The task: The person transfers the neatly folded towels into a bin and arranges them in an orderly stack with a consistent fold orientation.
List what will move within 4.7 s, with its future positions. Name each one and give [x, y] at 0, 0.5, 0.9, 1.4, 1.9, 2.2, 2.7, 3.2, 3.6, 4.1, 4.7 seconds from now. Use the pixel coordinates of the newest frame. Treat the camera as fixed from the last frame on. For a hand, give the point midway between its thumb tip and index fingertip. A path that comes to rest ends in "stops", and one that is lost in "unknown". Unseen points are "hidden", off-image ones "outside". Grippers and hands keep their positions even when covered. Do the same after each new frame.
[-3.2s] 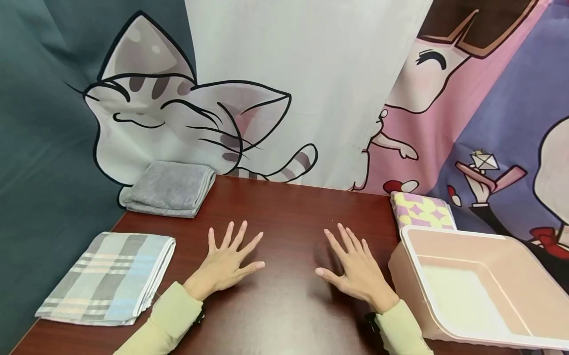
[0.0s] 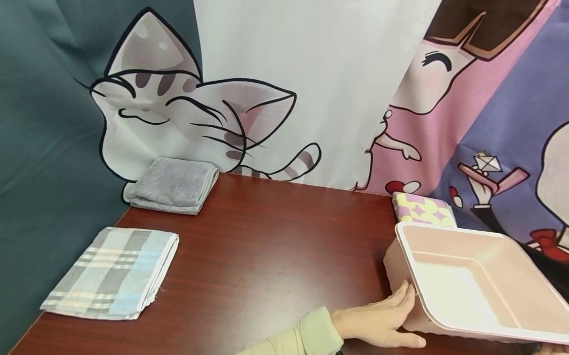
pale pink plastic bin: [476, 281] [438, 267] [404, 252] [345, 229] [321, 222] [313, 219] [303, 214] stops
left hand: [420, 316] [388, 302] [354, 290] [295, 257] [269, 246] [263, 242] [255, 239] [252, 240] [245, 240] [214, 225] [180, 205]

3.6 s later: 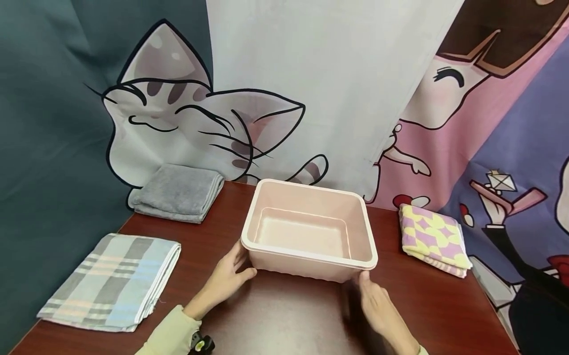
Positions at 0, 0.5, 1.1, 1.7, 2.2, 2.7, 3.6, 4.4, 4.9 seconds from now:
folded gray towel: [179, 192] [179, 192] [179, 192] [179, 192] [181, 192] [180, 192] [183, 192] [181, 195] [186, 214]
left hand: [249, 252] [217, 236] [184, 213] [154, 198] [142, 195] [133, 202] [156, 200] [153, 201] [153, 210]
right hand: [359, 283] [286, 311] [227, 285] [196, 262] [196, 232] [201, 222] [207, 223] [215, 221] [212, 209]

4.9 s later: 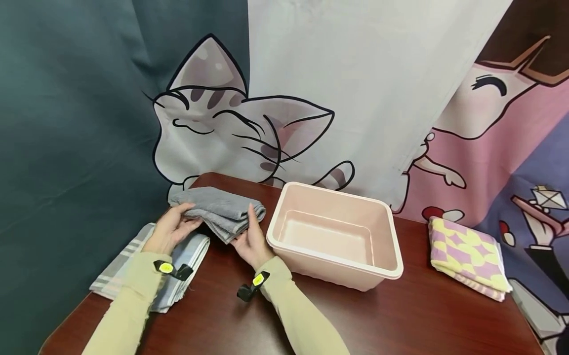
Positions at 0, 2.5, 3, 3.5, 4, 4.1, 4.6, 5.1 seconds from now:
folded gray towel: [218, 209] [231, 217] [277, 215] [308, 213] [331, 217] [331, 219] [332, 226] [332, 227]
left hand: [189, 204] [194, 206] [242, 207] [274, 199] [301, 205] [303, 208] [304, 221] [302, 222]
right hand: [241, 206] [267, 216] [309, 218] [340, 219] [360, 224] [362, 226] [368, 227] [365, 233]

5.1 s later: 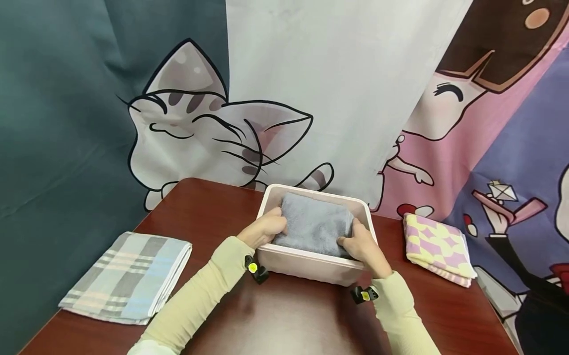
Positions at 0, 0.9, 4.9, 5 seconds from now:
folded blue and gray plaid towel: [131, 277] [131, 277] [188, 269] [186, 267]
left hand: [286, 222] [219, 212] [156, 262] [155, 262]
right hand: [346, 230] [332, 243] [207, 258] [206, 254]

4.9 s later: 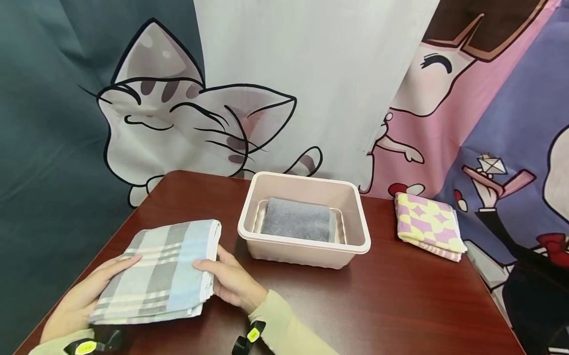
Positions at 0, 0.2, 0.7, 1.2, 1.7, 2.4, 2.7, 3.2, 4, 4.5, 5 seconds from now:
folded blue and gray plaid towel: [163, 270] [160, 269] [169, 249] [216, 226] [268, 211] [296, 206] [296, 211] [298, 209] [298, 212] stops
left hand: [139, 261] [137, 261] [148, 241] unknown
right hand: [191, 254] [189, 251] [201, 233] [247, 213] [297, 201] [322, 201] [319, 206] [322, 205] [320, 211] [330, 207] [375, 218]

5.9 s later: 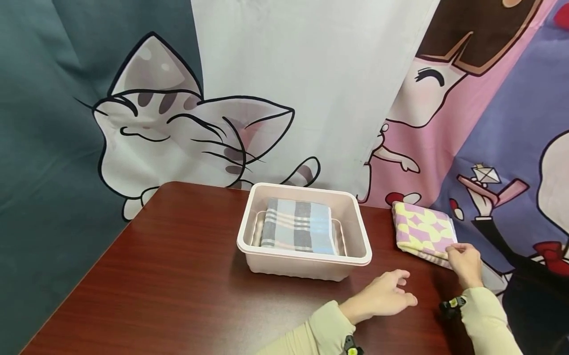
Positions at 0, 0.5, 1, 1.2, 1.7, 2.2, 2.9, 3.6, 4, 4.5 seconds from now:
folded pink and yellow towel: [425, 233] [426, 233] [425, 234] [425, 242] [422, 265] [424, 289] [435, 285] [433, 259] [385, 236] [321, 217]
left hand: [417, 290] [398, 278] [392, 270] [390, 268] [392, 267] [404, 279] [420, 275] [412, 245] [362, 218] [294, 196]
right hand: [452, 249] [458, 247] [453, 251] [451, 260] [452, 281] [449, 292] [461, 287] unknown

